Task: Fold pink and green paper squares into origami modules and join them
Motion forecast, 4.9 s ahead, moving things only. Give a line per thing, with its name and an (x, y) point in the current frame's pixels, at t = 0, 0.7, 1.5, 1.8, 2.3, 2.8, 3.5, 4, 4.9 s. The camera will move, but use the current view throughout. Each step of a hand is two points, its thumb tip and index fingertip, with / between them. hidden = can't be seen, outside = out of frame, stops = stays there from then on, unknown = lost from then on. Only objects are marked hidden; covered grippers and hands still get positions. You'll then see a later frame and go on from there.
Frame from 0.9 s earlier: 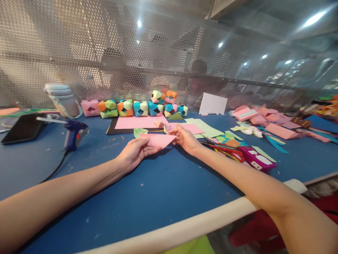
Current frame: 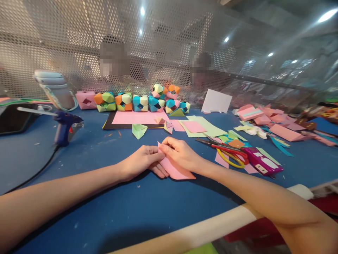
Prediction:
pink origami paper square: (173, 168) (173, 171) (168, 157) (164, 149) (161, 145) (171, 160) stops
left hand: (170, 155)/(168, 160) (174, 157)/(168, 164) (164, 149)/(164, 152) (156, 145)/(157, 148) (153, 143)/(153, 144) (159, 152)/(162, 153) (161, 157)/(159, 161) (152, 153)/(153, 156) (155, 152)/(159, 150)
right hand: (160, 145)/(165, 153) (161, 144)/(165, 153) (162, 143)/(175, 153) (167, 138)/(179, 148) (168, 140)/(176, 145) (178, 153)/(184, 157) (188, 155)/(183, 162) (193, 152)/(197, 160) (181, 171)/(181, 170)

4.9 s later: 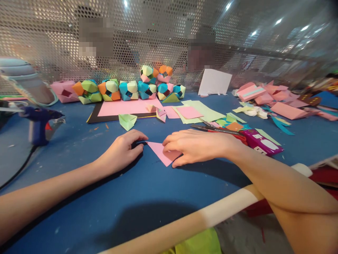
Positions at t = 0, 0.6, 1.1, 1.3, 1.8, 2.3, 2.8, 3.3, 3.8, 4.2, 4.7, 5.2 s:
pink origami paper square: (164, 152) (157, 155) (156, 144) (154, 143) (150, 140) (159, 143) (160, 144) (159, 145) (158, 147) (157, 152) (157, 154) (156, 155)
left hand: (144, 145)/(148, 142) (144, 144)/(148, 143) (144, 131)/(141, 127) (145, 132)/(142, 128) (144, 144)/(150, 141) (147, 149)/(147, 154) (149, 149)/(147, 132) (145, 144)/(146, 128) (143, 147)/(145, 147) (141, 148)/(144, 148) (141, 149)/(143, 149) (137, 150)/(142, 152)
right hand: (173, 162)/(173, 160) (165, 163)/(170, 166) (163, 135)/(162, 131) (159, 137)/(161, 134) (155, 138)/(156, 131) (169, 136)/(162, 130) (169, 138)/(167, 135) (160, 138)/(163, 135) (168, 143)/(156, 138) (166, 143)/(159, 147) (168, 149)/(158, 154) (169, 152)/(158, 157)

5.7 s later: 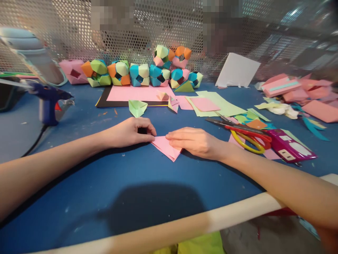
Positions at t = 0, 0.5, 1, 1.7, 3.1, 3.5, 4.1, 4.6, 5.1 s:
pink origami paper square: (167, 147) (168, 147) (167, 147) (171, 150) (168, 147) (172, 145) (169, 146) (172, 145) (174, 150)
left hand: (155, 139)/(153, 139) (154, 140)/(154, 140) (154, 140)/(154, 140) (161, 157)/(177, 160) (169, 165)/(172, 168) (169, 166)/(167, 167) (165, 170)/(160, 159) (168, 149)/(164, 137) (168, 148)/(166, 150)
right hand: (178, 146)/(170, 147) (177, 148)/(170, 148) (177, 147)/(170, 149) (176, 150)/(170, 150) (173, 180)/(168, 140) (172, 172)/(180, 136) (172, 175)/(180, 146) (180, 150)/(178, 137) (173, 151)/(165, 140)

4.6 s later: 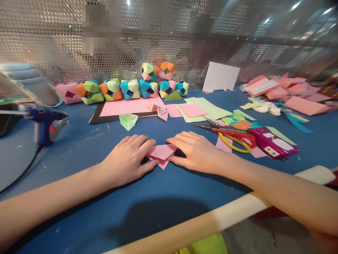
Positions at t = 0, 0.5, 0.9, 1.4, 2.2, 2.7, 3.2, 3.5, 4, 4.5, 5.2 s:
pink origami paper square: (162, 154) (163, 159) (165, 158) (162, 141) (163, 152) (162, 159) (163, 159) (165, 152) (163, 151) (160, 149) (160, 152)
left hand: (157, 159)/(154, 147) (157, 157)/(157, 160) (151, 153)/(150, 151) (149, 145)/(148, 146) (145, 150)/(152, 136) (143, 152)/(158, 151) (143, 150)/(153, 151) (147, 148)/(151, 149) (155, 153)/(156, 153) (152, 146)/(152, 143) (158, 152)/(161, 142)
right hand: (170, 158)/(168, 145) (163, 160)/(155, 149) (173, 150)/(171, 147) (169, 140)/(170, 118) (175, 149)/(162, 135) (173, 150)/(159, 149) (179, 149)/(178, 154) (176, 143)/(170, 140) (170, 142)/(163, 135) (172, 143)/(164, 129) (169, 143)/(165, 129)

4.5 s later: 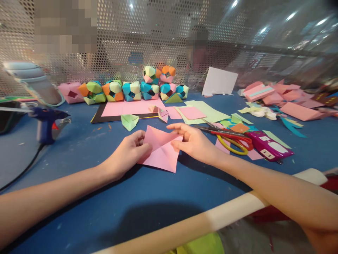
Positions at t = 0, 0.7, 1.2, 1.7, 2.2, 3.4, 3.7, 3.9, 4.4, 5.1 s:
pink origami paper square: (161, 149) (161, 151) (157, 142) (161, 147) (160, 146) (168, 166) (160, 157) (159, 156) (159, 164) (161, 161)
left hand: (154, 146)/(154, 143) (159, 152)/(162, 142) (152, 137)/(152, 131) (160, 148)/(159, 136) (158, 147)/(157, 135) (171, 156)/(169, 165) (166, 147)/(166, 152) (164, 147)/(163, 152) (162, 146)/(162, 153) (160, 149)/(161, 152)
right hand: (173, 143)/(165, 129) (170, 143)/(166, 129) (170, 145)/(165, 130) (170, 143)/(166, 130) (173, 137)/(170, 126) (168, 147)/(171, 140) (165, 152)/(165, 141) (163, 151)/(166, 148) (165, 150)/(169, 153) (170, 149)/(160, 153)

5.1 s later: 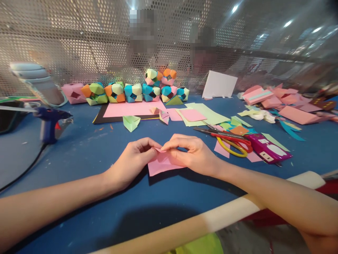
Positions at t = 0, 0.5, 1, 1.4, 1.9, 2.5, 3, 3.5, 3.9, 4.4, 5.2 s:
left hand: (161, 150)/(162, 153) (169, 155)/(165, 151) (166, 151)/(163, 149) (161, 158)/(163, 151) (166, 160)/(166, 152) (165, 152)/(168, 152) (164, 152)/(166, 154) (165, 150)/(163, 156) (163, 152)/(162, 158) (162, 157)/(159, 161) (161, 151)/(154, 155)
right hand: (172, 150)/(161, 154) (172, 153)/(160, 157) (164, 151)/(164, 148) (167, 149)/(168, 151) (169, 148)/(170, 151) (168, 149)/(170, 151) (165, 151)/(167, 152) (166, 149)/(165, 151) (166, 152)/(163, 154) (165, 155)/(163, 157) (164, 153)/(161, 146)

